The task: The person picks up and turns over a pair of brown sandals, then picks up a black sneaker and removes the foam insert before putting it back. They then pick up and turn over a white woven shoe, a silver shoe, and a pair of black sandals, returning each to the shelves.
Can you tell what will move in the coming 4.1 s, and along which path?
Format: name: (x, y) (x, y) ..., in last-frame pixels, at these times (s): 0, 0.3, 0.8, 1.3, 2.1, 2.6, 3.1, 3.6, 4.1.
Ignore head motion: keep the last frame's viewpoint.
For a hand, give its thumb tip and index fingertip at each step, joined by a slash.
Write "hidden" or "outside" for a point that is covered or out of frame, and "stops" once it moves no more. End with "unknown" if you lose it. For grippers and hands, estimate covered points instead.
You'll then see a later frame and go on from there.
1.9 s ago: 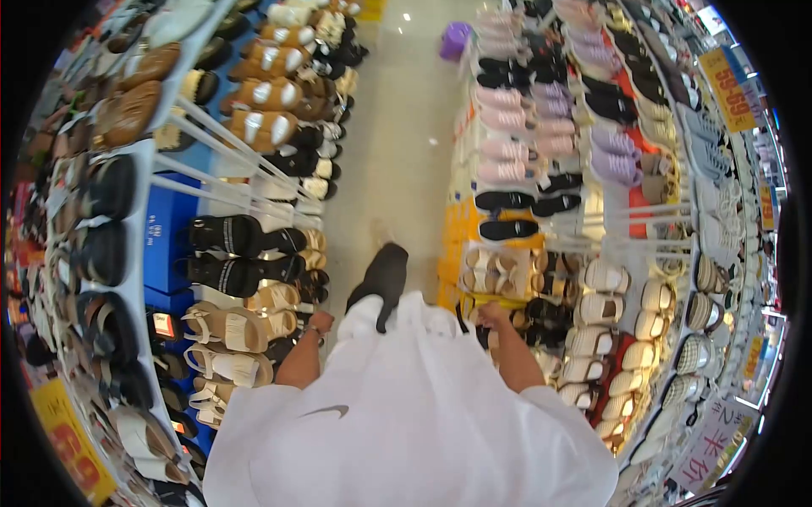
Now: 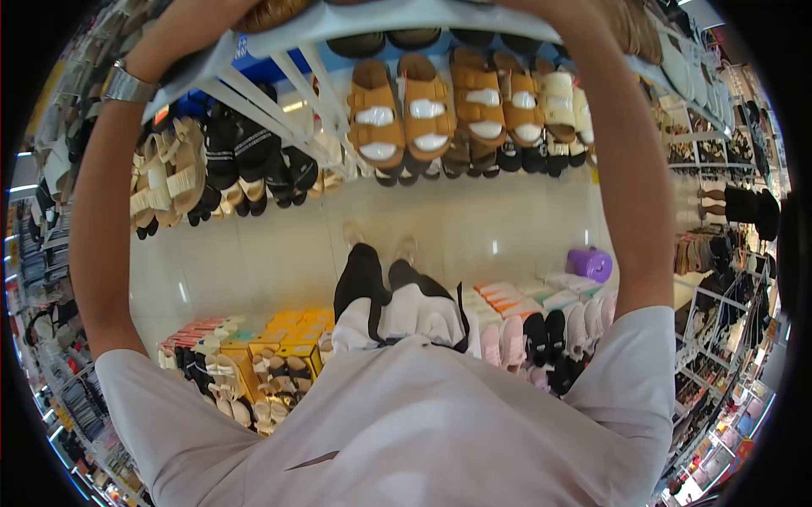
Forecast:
brown toe-loop sandal with price tag: outside outside outside outside hidden (628, 204) (638, 257) (679, 232) (690, 249)
brown toe-loop sandal: outside outside outside outside hidden (653, 240) (649, 285) (688, 261) (694, 273)

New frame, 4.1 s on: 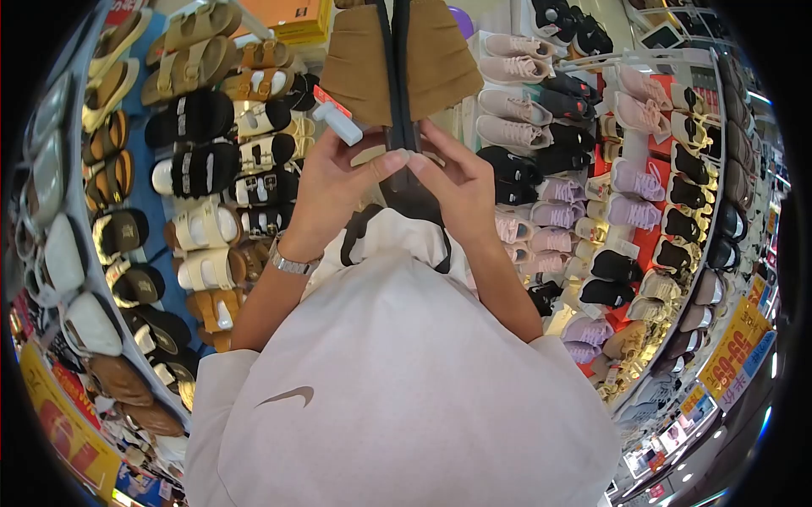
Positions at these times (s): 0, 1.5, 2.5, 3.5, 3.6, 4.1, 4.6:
brown toe-loop sandal with price tag: (364, 74) (629, 71) (604, 238) (478, 410) (468, 417) (450, 452) (444, 463)
brown toe-loop sandal: (434, 66) (648, 115) (577, 291) (430, 427) (422, 432) (416, 465) (417, 470)
left hand: (401, 158)/(382, 116) (618, 57)/(607, 81) (604, 230)/(576, 236) (474, 407)/(461, 400) (465, 415)/(453, 407) (450, 452)/(441, 445) (457, 463)/(437, 464)
right hand: (413, 164)/(416, 123) (623, 98)/(621, 104) (554, 292)/(556, 268) (410, 422)/(422, 403) (404, 426)/(416, 411) (404, 460)/(414, 452) (398, 472)/(419, 465)

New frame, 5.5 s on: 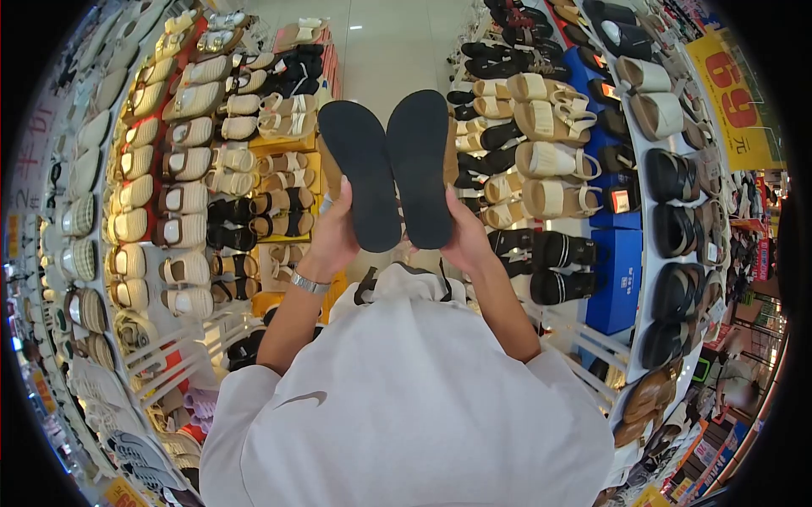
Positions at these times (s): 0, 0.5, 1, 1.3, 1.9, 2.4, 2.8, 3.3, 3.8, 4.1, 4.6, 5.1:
brown toe-loop sandal with price tag: (362, 171) (389, 102) (392, 28) (406, 7) outside outside outside outside (499, 1) (502, 10) (506, 55) (495, 137)
brown toe-loop sandal: (422, 165) (444, 107) (444, 39) (452, 22) (492, 13) (523, 12) (529, 15) (508, 5) (488, 16) (485, 28) (477, 83) (452, 164)
left hand: (343, 178)/(385, 179) (375, 104)/(405, 114) (376, 23)/(402, 39) (385, 6)/(409, 21) outside/(463, 2) outside/(496, 0) outside/(508, 3) outside outside/(492, 5) outside/(496, 15) (509, 42)/(500, 61) (502, 115)/(479, 141)
right hand: (453, 185)/(410, 186) (459, 130)/(436, 136) (454, 54)/(434, 58) (453, 41)/(438, 43) (492, 21)/(476, 21) (517, 16)/(502, 16) (517, 14)/(506, 14) outside (468, 9)/(470, 9) (462, 21)/(467, 20) (446, 67)/(459, 71) (421, 146)/(435, 143)

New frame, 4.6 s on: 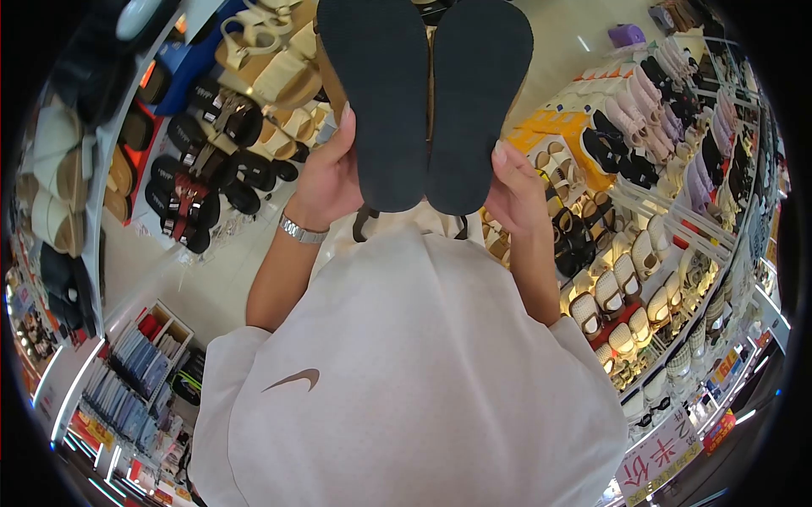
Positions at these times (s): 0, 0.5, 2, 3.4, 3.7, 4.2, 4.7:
brown toe-loop sandal with price tag: (377, 96) (522, 43) (641, 4) outside outside outside hidden
brown toe-loop sandal: (477, 99) (587, 77) (664, 22) (686, 11) (690, 17) (691, 23) hidden
left hand: (339, 113)/(394, 97) (497, 44)/(529, 59) (637, 11)/(630, 19) (670, 4)/outside outside unknown
right hand: (501, 150)/(465, 135) (601, 116)/(571, 104) (640, 20)/(639, 17) (691, 29)/(693, 30) (699, 36)/(703, 38) (699, 38)/(698, 33) unknown

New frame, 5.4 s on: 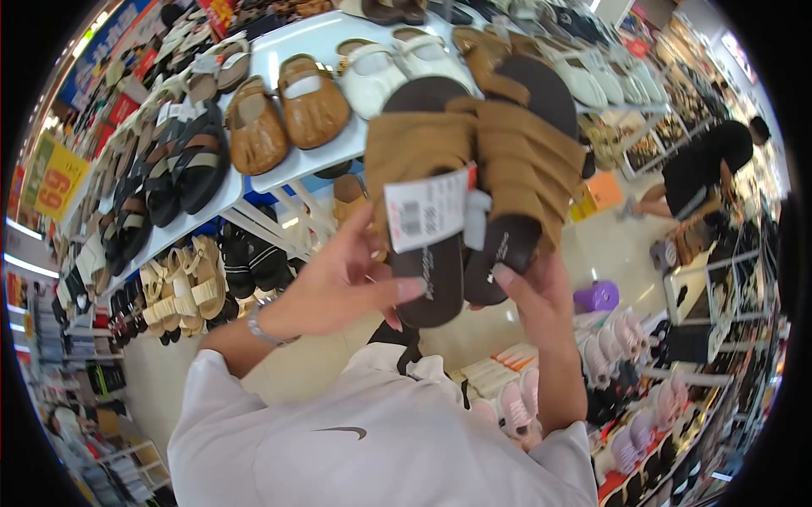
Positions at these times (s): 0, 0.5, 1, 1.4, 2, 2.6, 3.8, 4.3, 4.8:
brown toe-loop sandal with price tag: (422, 190) (265, 32) (279, 40) (282, 42) hidden hidden hidden hidden hidden
brown toe-loop sandal: (524, 171) outside (314, 24) (317, 30) hidden hidden hidden hidden hidden
black sneaker with white sole: (588, 479) (588, 479) (588, 479) (588, 479) (588, 479) (588, 479) (588, 479) (589, 477) (614, 429)
left hand: (417, 286)/(404, 196) (267, 37)/(270, 42) (277, 45)/(273, 55) (278, 54)/(275, 56) (498, 60)/(521, 50) (399, 333)/(398, 323) (529, 326)/(524, 322) (568, 343)/(565, 341) (608, 361)/(599, 359)
right hand: (499, 271)/(514, 214) (314, 7)/(316, 9) (316, 26)/(327, 31) (318, 35)/(339, 38) (426, 167)/(412, 162) (389, 438)/(382, 436) (544, 429)/(542, 424) (592, 460)/(590, 452) (599, 432)/(595, 433)

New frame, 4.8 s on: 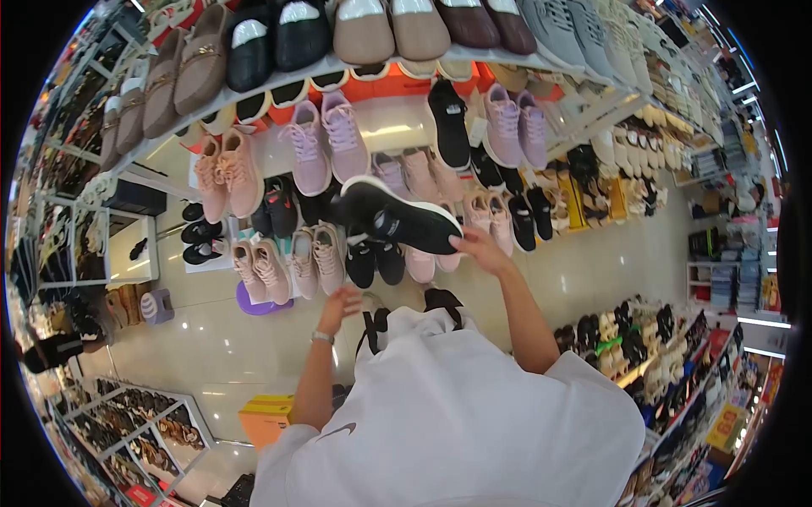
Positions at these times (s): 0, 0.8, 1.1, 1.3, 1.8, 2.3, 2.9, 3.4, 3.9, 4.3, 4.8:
black sneaker with white sole: (400, 218) (486, 269) (558, 292) (591, 308) (628, 307) (645, 242) (677, 236) (694, 238) (694, 226) (687, 223) (675, 239)
white foam shoe insert: hidden hidden hidden hidden (624, 324) (638, 311) (665, 283) (708, 225) (704, 206) (697, 199) (688, 210)
left hand: (348, 289)/(355, 289) (483, 285)/(492, 266) (569, 325)/(577, 277) (592, 336)/(609, 294) (622, 326)/(635, 300) (655, 226)/(659, 243) (683, 221)/(686, 235) (694, 222)/(696, 233) (695, 213)/(693, 215) (691, 217)/(686, 212) (674, 232)/(674, 224)
right hand: (450, 242)/(440, 233) (546, 277)/(549, 264) (572, 311)/(564, 302) (601, 320)/(589, 307) (629, 330)/(626, 318) (644, 328)/(643, 321) (665, 295)/(667, 294) (701, 244)/(712, 234) (703, 232)/(708, 210) (699, 225)/(700, 200) (689, 237)/(693, 207)

